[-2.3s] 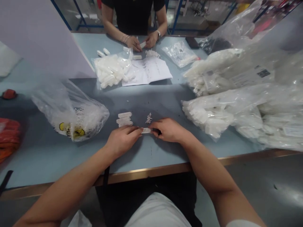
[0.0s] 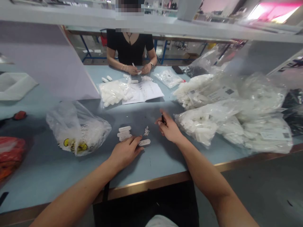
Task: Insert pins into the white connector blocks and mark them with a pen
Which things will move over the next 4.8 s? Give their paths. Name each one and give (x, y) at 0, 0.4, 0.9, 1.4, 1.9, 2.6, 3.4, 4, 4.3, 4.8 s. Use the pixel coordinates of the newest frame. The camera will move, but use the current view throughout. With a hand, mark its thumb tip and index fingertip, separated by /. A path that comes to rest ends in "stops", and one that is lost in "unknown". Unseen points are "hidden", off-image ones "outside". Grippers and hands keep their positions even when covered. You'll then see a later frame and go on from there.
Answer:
black pen-like tool: (163, 119) (162, 123) (157, 131) (153, 136) stops
right hand: (158, 122)/(158, 110) (156, 133)/(156, 115) (148, 134)/(151, 133) (145, 138)/(145, 139) stops

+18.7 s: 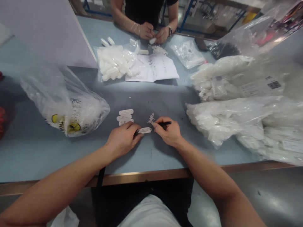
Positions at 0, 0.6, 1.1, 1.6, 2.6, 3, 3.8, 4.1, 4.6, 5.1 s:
black pen-like tool: (163, 124) (161, 125) (159, 127) (160, 125) (161, 124) (158, 127) (161, 125) stops

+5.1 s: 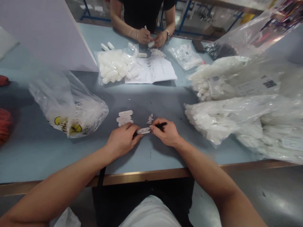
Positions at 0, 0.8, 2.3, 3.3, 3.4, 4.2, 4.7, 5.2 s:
black pen-like tool: (160, 125) (161, 124) (158, 126) (171, 117) (171, 116) (178, 123) (240, 108) (285, 109)
white oblong connector block: (143, 131) (144, 131) (143, 131) (131, 127) (129, 126) (123, 124) stops
left hand: (140, 134)/(138, 130) (140, 134)/(138, 130) (140, 134)/(138, 130) (128, 130)/(125, 126) (126, 128)/(124, 127) (118, 125)/(117, 126) (123, 124)/(122, 119) (130, 129)/(133, 124)
right hand: (151, 127)/(152, 129) (152, 126)/(153, 128) (151, 128)/(151, 129) (162, 116)/(163, 121) (162, 116)/(163, 120) (171, 117)/(166, 122) (238, 110)/(235, 110) (264, 104)/(268, 95)

